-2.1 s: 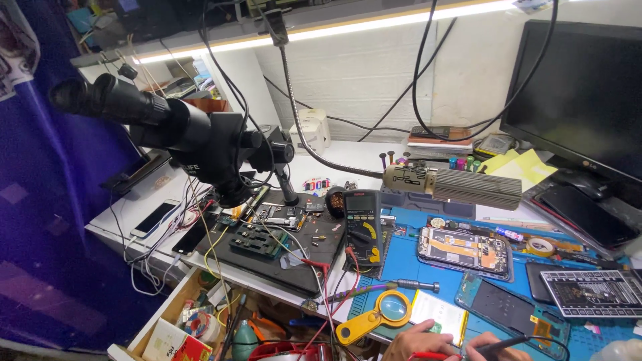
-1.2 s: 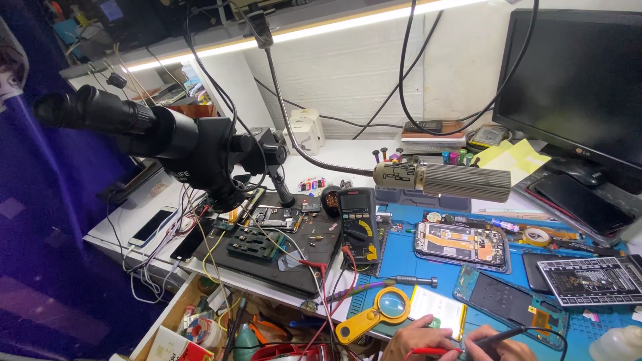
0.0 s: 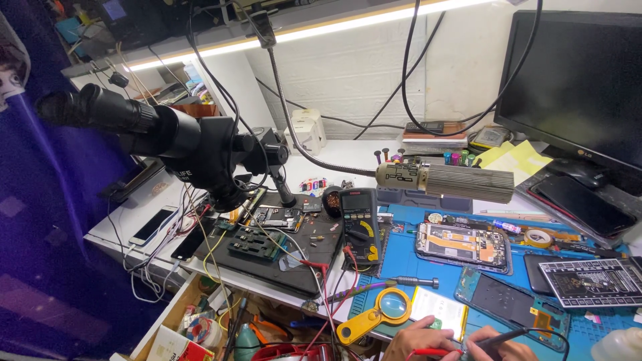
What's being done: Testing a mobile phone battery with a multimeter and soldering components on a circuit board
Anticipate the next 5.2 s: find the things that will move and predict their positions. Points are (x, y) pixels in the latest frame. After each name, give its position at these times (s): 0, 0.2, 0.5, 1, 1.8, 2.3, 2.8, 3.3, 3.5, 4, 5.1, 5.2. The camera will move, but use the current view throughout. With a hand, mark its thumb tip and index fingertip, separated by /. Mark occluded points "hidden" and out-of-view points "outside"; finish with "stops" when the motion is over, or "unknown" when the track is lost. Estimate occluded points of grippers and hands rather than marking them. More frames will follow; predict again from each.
left hand: (457, 353)/(453, 339) (457, 353)/(453, 336) (455, 354)/(452, 344) (457, 353)/(454, 343) (456, 353)/(454, 337) (457, 354)/(454, 346) (456, 356)/(453, 347) outside/(454, 351) (457, 353)/(454, 347) (459, 356)/(454, 349) (466, 356)/(460, 356) (466, 357)/(460, 354)

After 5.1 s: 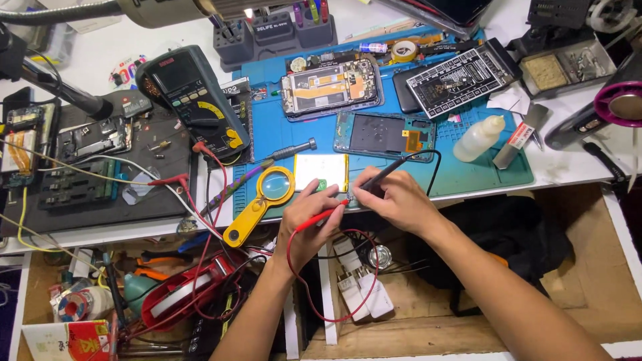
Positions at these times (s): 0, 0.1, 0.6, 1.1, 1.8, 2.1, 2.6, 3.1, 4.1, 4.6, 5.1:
red multimeter probe: (318, 218) (318, 217) (318, 217) (321, 220) (324, 227) (325, 232) (323, 233) (327, 234) (324, 233) (325, 230) (326, 236)

